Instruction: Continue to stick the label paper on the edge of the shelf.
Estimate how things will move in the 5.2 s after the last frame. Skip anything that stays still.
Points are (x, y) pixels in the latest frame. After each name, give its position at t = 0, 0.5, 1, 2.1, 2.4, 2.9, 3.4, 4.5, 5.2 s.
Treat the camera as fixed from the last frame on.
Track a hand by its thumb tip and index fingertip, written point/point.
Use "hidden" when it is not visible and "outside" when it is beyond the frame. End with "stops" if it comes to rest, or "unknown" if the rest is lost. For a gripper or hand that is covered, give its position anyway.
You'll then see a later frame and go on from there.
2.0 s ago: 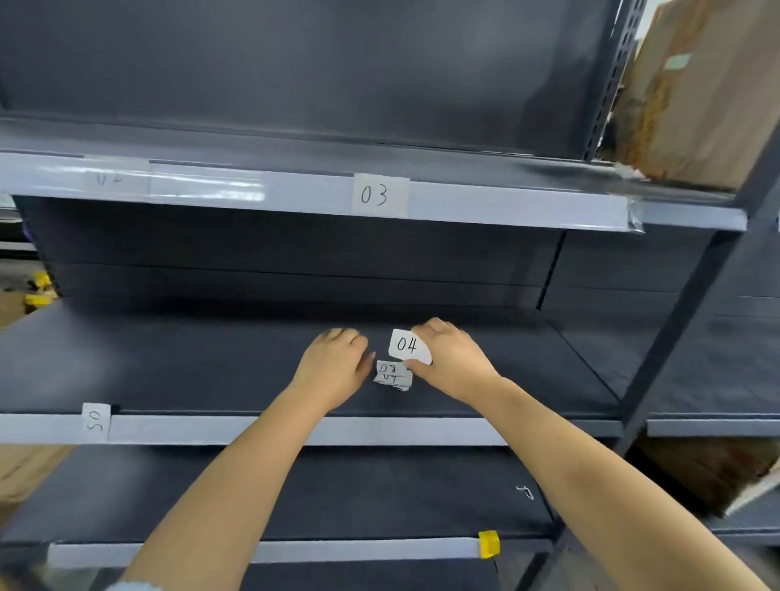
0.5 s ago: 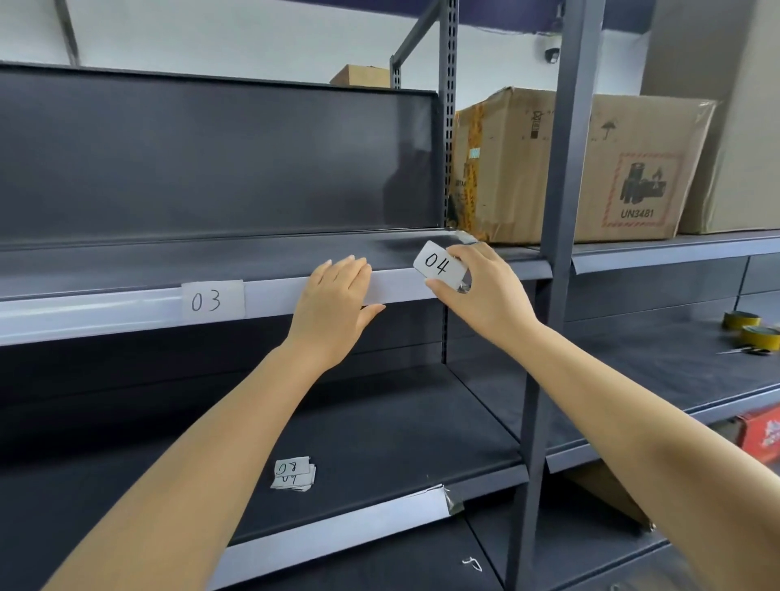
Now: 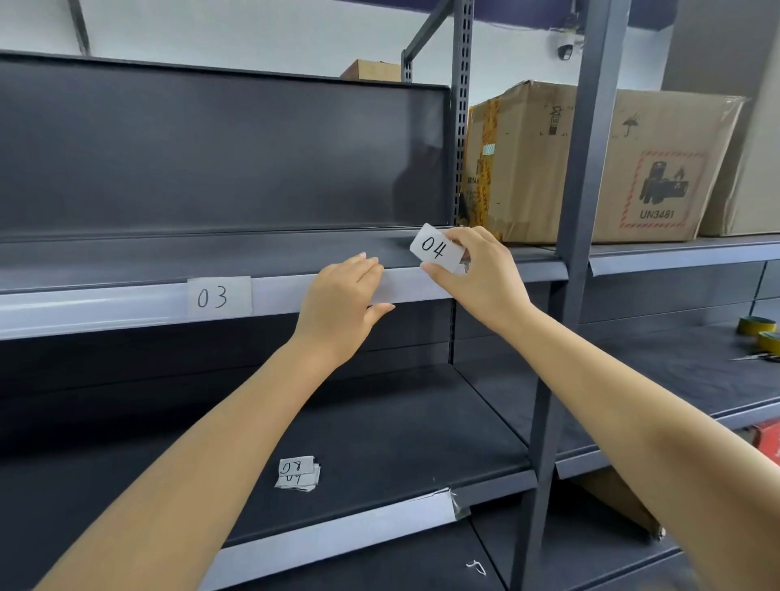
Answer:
white paper label 04: (436, 249) (424, 235) (410, 236) (415, 272) (411, 278) (415, 280) (412, 281) (428, 276) hidden
left hand: (377, 317)/(369, 274) (382, 316)/(371, 279) (384, 312)/(371, 276) (384, 315)/(370, 276) (385, 312)/(371, 275) (385, 307)/(371, 276) (383, 312)/(372, 283) (175, 475)/(176, 446) (71, 489)/(76, 473)
right hand: (424, 261)/(439, 233) (434, 234)/(435, 222) (422, 234)/(425, 229) (428, 261)/(408, 263) (418, 267)/(407, 256) (409, 307)/(415, 266) (412, 298)/(412, 261) (246, 470)/(247, 425) (134, 503)/(155, 462)

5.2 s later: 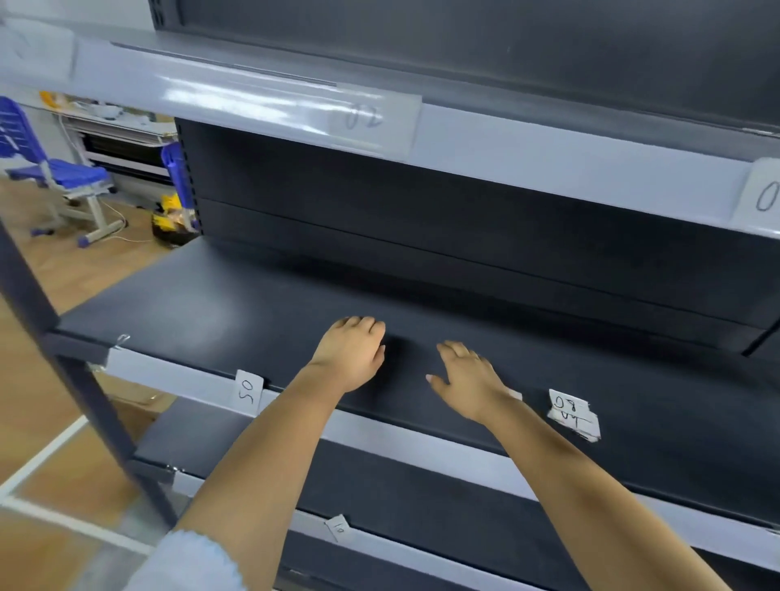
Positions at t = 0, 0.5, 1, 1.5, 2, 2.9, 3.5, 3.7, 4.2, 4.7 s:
white paper label 05: (247, 391) (247, 391) (247, 391) (247, 391) (247, 392) (249, 389) (239, 388) (235, 390) (249, 391) (268, 332)
left hand: (385, 337)/(382, 322) (266, 376)/(262, 360) (228, 371)/(236, 349) (163, 377)/(167, 361) (146, 364)/(157, 364) (139, 386)/(143, 365) (143, 391)/(148, 372) (152, 391)/(156, 372) (220, 415)/(229, 378) (212, 429)/(228, 374)
right hand: (428, 372)/(438, 339) (329, 388)/(338, 348) (287, 384)/(304, 351) (249, 368)/(269, 365) (251, 379)/(259, 383) (263, 368)/(266, 379) (264, 367)/(256, 375) (253, 371)/(252, 382) (251, 372)/(274, 385) (276, 330)/(278, 328)

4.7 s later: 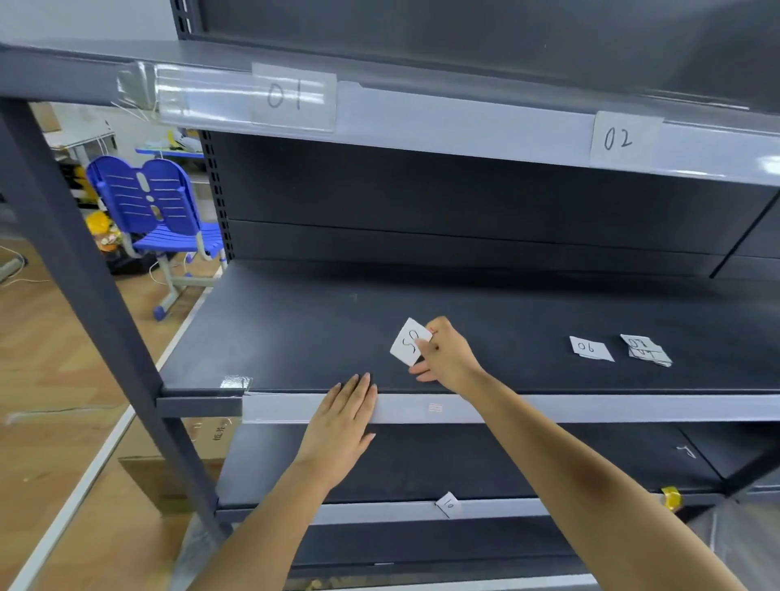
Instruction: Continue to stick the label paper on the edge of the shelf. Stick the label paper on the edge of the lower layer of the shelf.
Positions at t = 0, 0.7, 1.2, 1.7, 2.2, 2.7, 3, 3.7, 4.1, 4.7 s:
white paper label 05: (411, 341) (345, 373) (335, 376) (314, 380) (317, 399) (316, 404) (314, 406) (311, 407) (311, 408) hidden
left hand: (365, 446)/(366, 392) (291, 444)/(284, 400) (289, 440)/(285, 401) (292, 434)/(285, 403) (302, 409)/(287, 402) (296, 425)/(284, 398) (296, 418)/(283, 397) (295, 415)/(286, 398) (292, 438)/(284, 402) (347, 423)/(333, 397)
right hand: (423, 338)/(421, 336) (355, 374)/(348, 346) (350, 377)/(347, 378) (327, 378)/(330, 378) (336, 387)/(335, 391) (331, 457)/(339, 391) (340, 464)/(330, 395) (342, 460)/(327, 414) (339, 461)/(331, 407) (405, 416)/(403, 367)

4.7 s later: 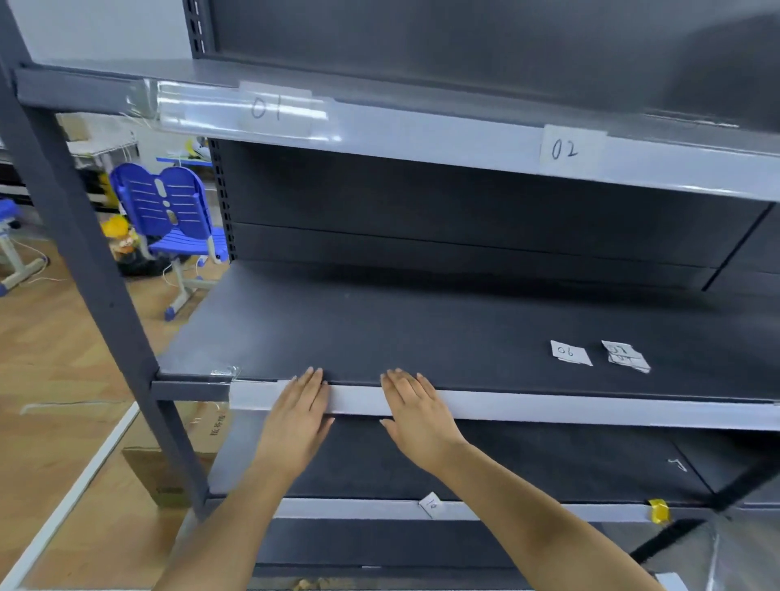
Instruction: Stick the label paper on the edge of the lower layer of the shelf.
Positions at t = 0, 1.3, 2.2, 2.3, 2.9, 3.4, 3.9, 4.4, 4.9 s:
white paper label 06: (570, 353) (574, 351) (528, 374) (512, 381) (479, 383) (474, 384) (471, 377) (446, 373) (449, 389)
left hand: (328, 412)/(317, 387) (518, 423)/(491, 402) (441, 459)/(438, 415) (424, 459)/(422, 414) (407, 443)/(406, 399) (407, 434)/(407, 397) (416, 407)/(411, 395) (423, 404)/(412, 396) (418, 407)/(412, 395)
right hand: (381, 406)/(381, 360) (571, 355)/(566, 342) (520, 382)/(512, 352) (509, 390)/(496, 358) (480, 381)/(473, 374) (492, 386)/(473, 378) (483, 381)/(472, 379) (455, 373)/(452, 374) (460, 381)/(453, 383)

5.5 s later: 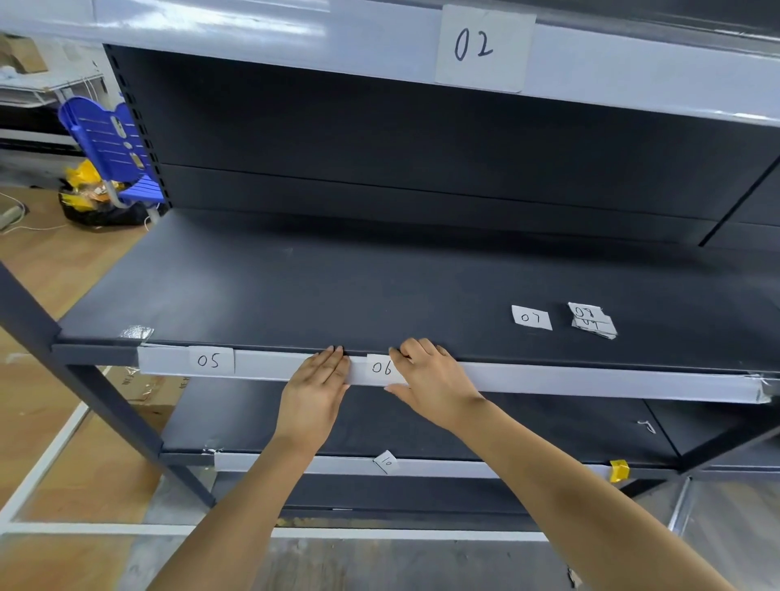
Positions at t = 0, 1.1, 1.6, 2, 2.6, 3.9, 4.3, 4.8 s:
white paper label 07: (531, 318) (531, 318) (531, 318) (531, 318) (528, 316) (618, 357) (633, 363) (638, 361)
left hand: (345, 373)/(343, 359) (342, 370)/(336, 357) (429, 364)/(395, 363) (549, 378)/(521, 366) (503, 303)/(489, 288) (549, 413)/(543, 390) (542, 429)/(541, 373) (524, 418)/(539, 369)
right hand: (395, 414)/(402, 372) (403, 412)/(395, 356) (520, 380)/(538, 350) (594, 358)/(592, 330) (534, 319)/(529, 300) (624, 362)/(613, 342) (639, 367)/(632, 348) (644, 361)/(635, 345)

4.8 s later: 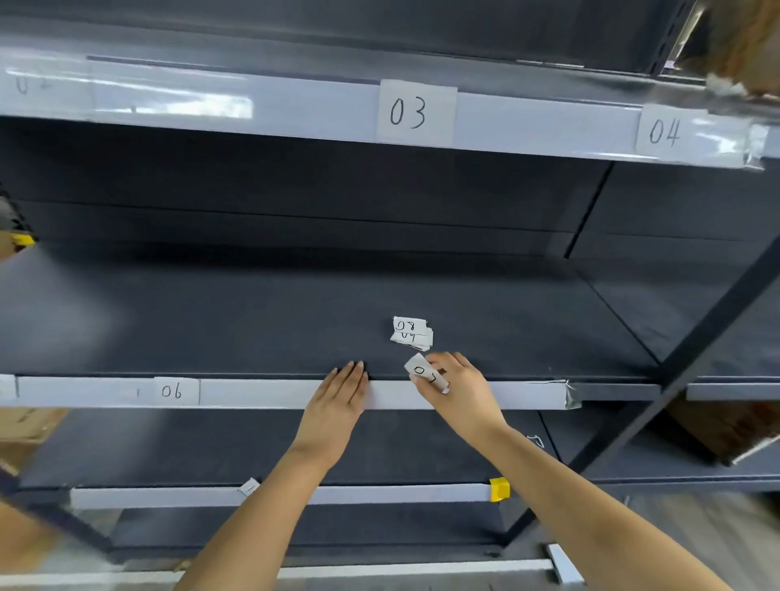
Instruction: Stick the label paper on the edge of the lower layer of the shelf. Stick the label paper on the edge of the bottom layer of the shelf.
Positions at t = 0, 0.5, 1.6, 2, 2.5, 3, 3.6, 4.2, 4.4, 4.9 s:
white paper label 07: (425, 372) (405, 362) (373, 367) (379, 381) (384, 378) (380, 387) (378, 390) stops
left hand: (339, 436)/(354, 385) (332, 442)/(344, 390) (330, 444)/(345, 397) (331, 441)/(345, 395) (331, 439)/(344, 393) (331, 437)/(344, 392) (331, 436)/(344, 390) (331, 434)/(345, 391) (332, 433)/(344, 390) (359, 409)/(351, 380)
right hand: (418, 371)/(421, 356) (396, 362)/(402, 350) (389, 364)/(386, 364) (404, 370)/(390, 374) (402, 367)/(394, 370) (399, 373)/(386, 378) (388, 442)/(389, 392) (403, 448)/(390, 407) (403, 450)/(387, 409) (378, 418)/(382, 388)

